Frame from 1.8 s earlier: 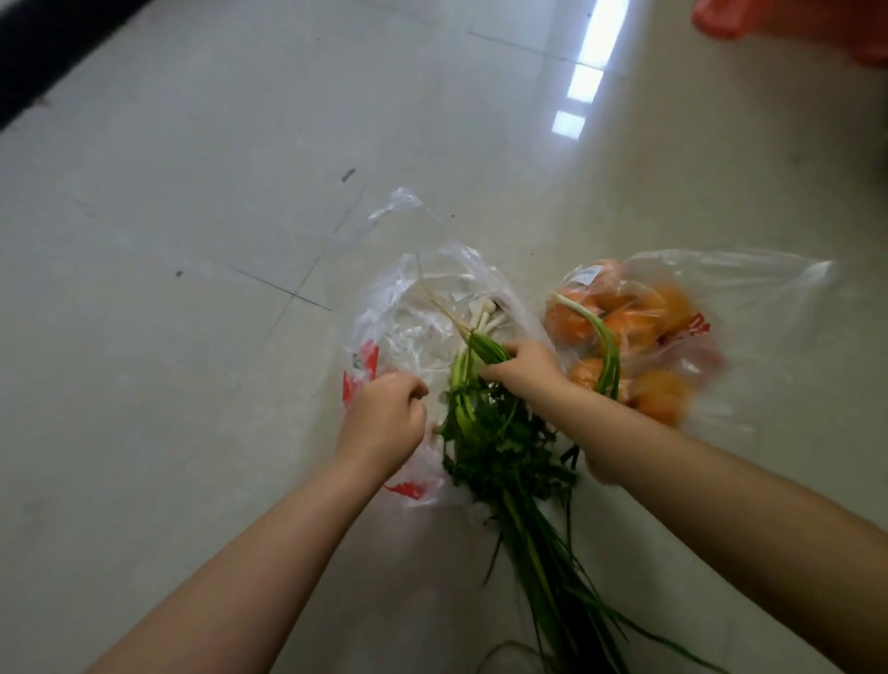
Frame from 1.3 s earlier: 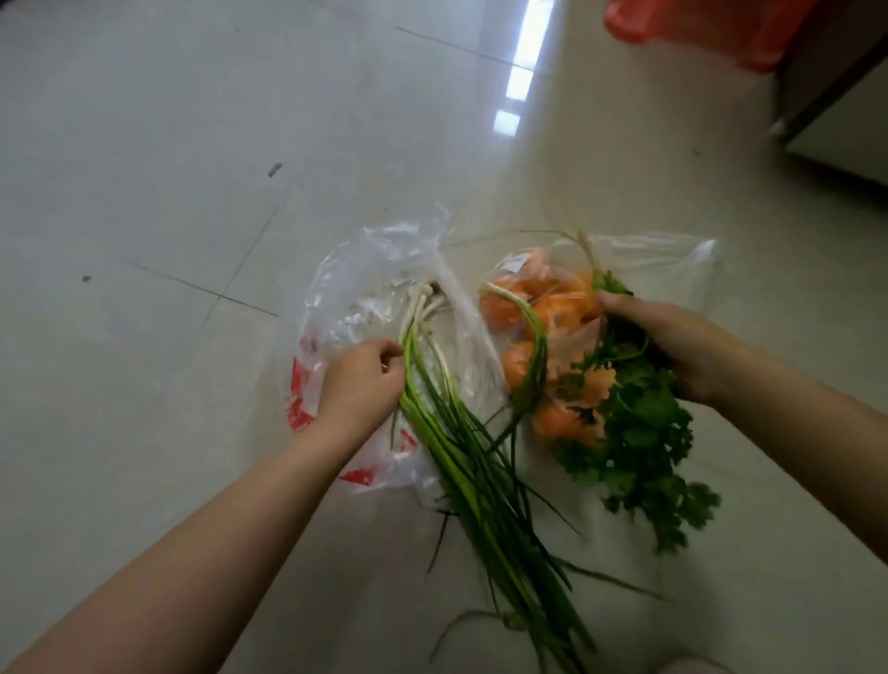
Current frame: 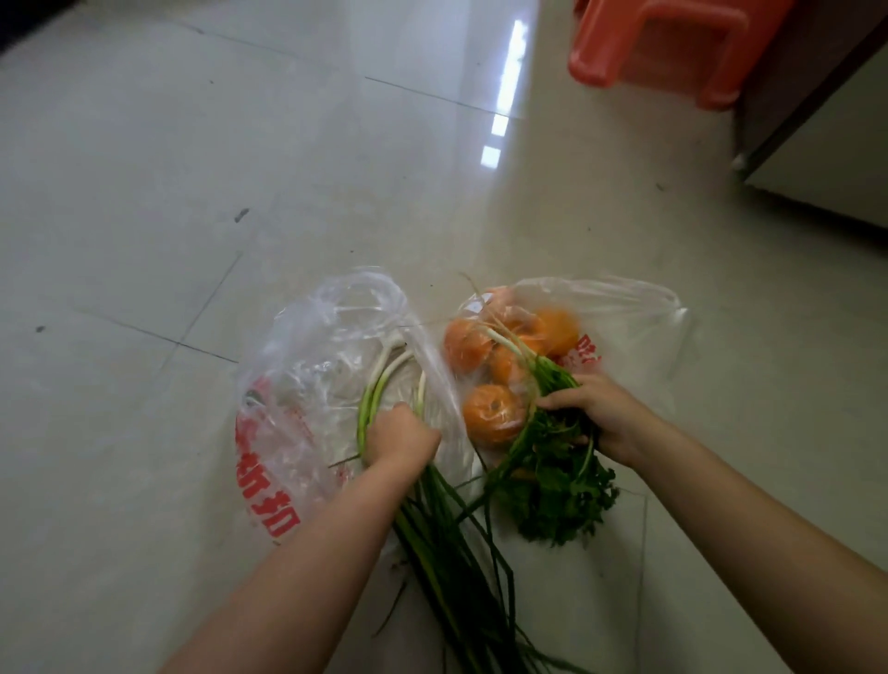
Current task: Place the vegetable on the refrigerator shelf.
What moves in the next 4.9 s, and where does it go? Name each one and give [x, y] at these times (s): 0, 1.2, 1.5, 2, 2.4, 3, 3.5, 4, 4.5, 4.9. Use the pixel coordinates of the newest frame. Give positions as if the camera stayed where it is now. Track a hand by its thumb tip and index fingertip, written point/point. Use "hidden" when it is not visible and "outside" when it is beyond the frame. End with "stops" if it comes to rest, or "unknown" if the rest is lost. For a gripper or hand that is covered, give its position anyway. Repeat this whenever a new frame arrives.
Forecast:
cilantro bunch: [558, 459] [539, 421] [558, 408] hidden hidden hidden hidden hidden hidden hidden
thin green onion bunch: [444, 507] [395, 532] [385, 492] hidden hidden hidden hidden hidden hidden hidden
left hand: [430, 431]/[410, 426] [398, 412]/[417, 384] [416, 358]/[402, 385] unknown
right hand: [532, 410]/[526, 400] [519, 352]/[513, 348] [513, 343]/[501, 328] unknown

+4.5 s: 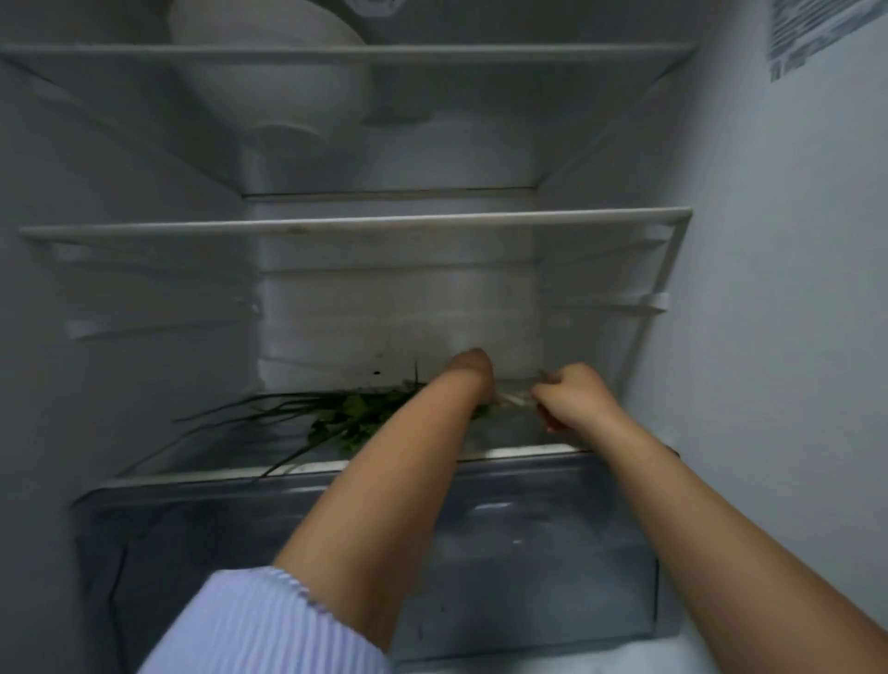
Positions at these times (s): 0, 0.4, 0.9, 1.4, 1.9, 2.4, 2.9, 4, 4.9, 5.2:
thin green onion bunch: [326, 403] [389, 400] stops
clear refrigerator drawer: [465, 556] [465, 556] [409, 648] outside outside stops
left hand: [484, 390]/[471, 369] [379, 437]/[377, 435] [284, 482]/[259, 536] outside unknown
right hand: [533, 391]/[536, 409] [479, 459]/[481, 453] [535, 644]/[530, 569] outside unknown

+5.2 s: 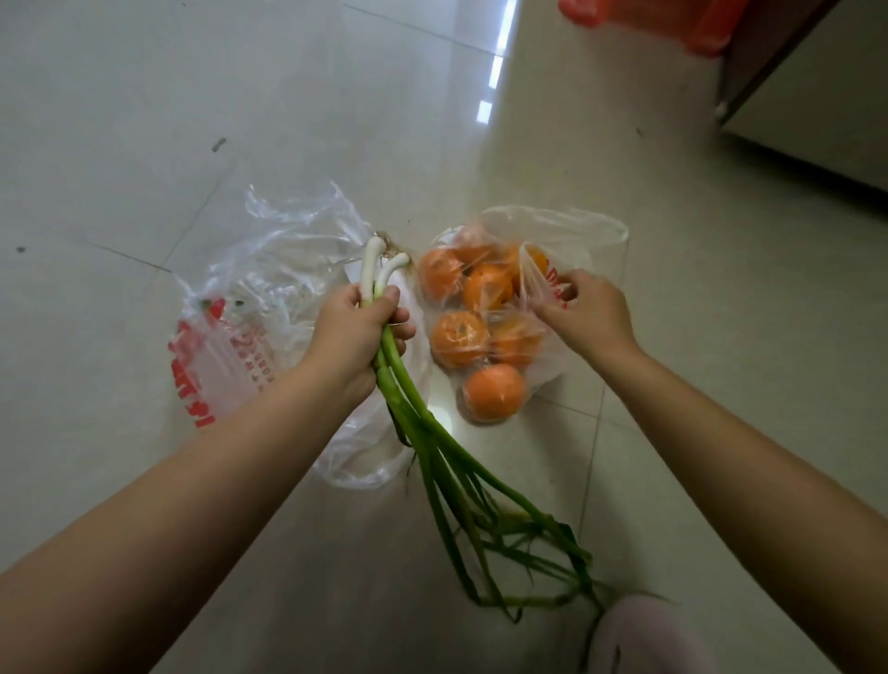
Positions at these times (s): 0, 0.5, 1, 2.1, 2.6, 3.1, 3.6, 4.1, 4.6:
clear plastic produce bag: [516, 299] [510, 317] stops
right hand: [532, 295]/[551, 284] [512, 393]/[507, 404] [490, 357]/[506, 315] unknown

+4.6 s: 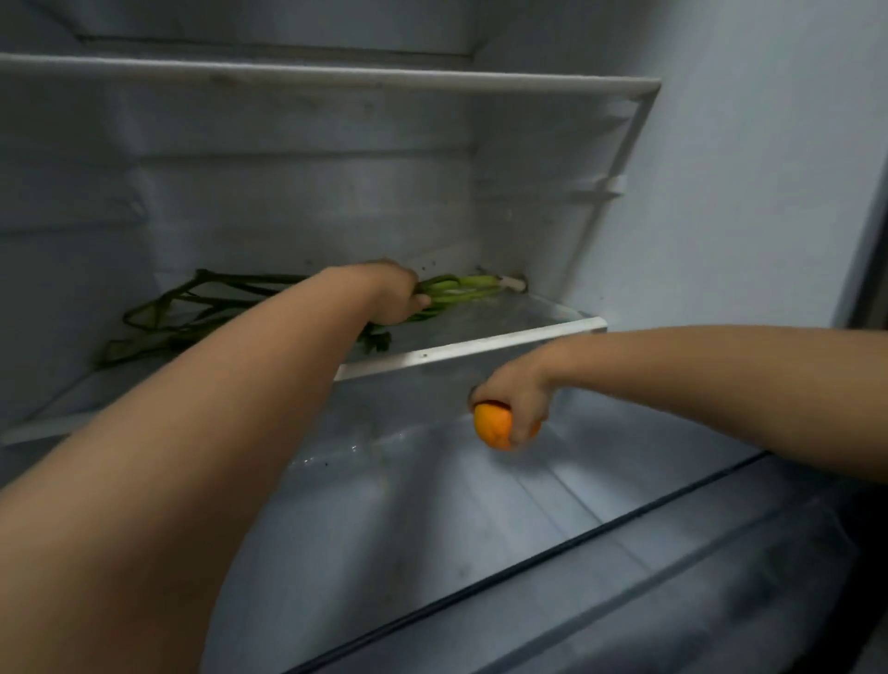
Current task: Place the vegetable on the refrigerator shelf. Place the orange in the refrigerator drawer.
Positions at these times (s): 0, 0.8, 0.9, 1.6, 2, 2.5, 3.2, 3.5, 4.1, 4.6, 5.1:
thick green garlic stalks: [291, 289] [341, 294] stops
orange: [504, 421] [519, 434] stops
left hand: [423, 294]/[399, 285] [413, 301]/[382, 299] [349, 385]/[310, 380] unknown
right hand: [512, 452]/[479, 416] [440, 349]/[444, 328] [405, 367]/[404, 341] unknown

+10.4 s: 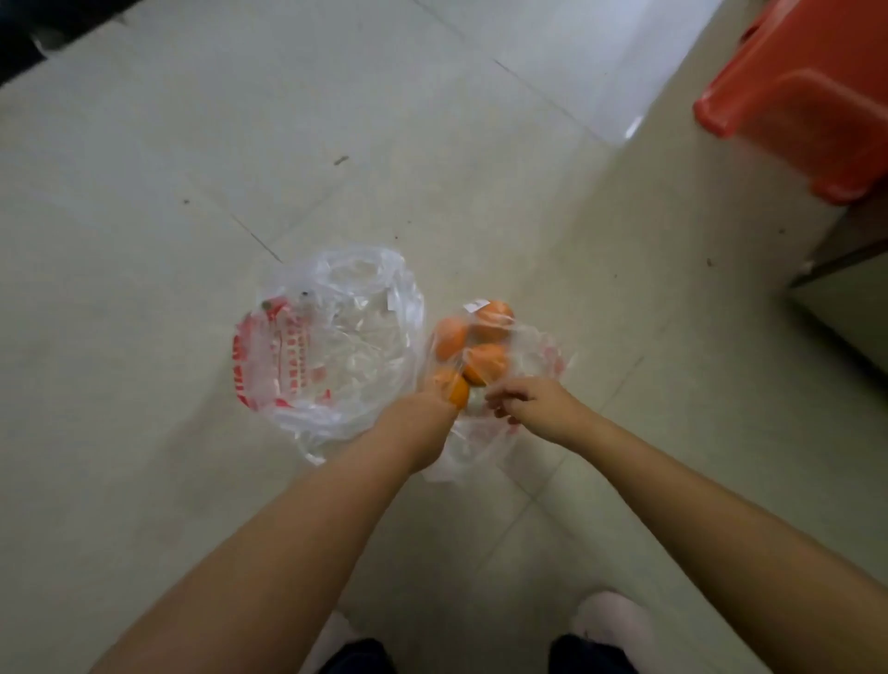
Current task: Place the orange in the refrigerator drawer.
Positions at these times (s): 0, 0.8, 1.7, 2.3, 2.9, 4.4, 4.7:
orange: [448, 389] [450, 393] [503, 309] hidden hidden hidden hidden
orange: [486, 364] [479, 370] [591, 327] hidden hidden hidden hidden
left hand: [432, 421]/[453, 398] [455, 413]/[448, 365] [517, 351]/[487, 253] unknown
right hand: [510, 399]/[488, 397] [479, 389]/[465, 338] [566, 368]/[581, 273] unknown

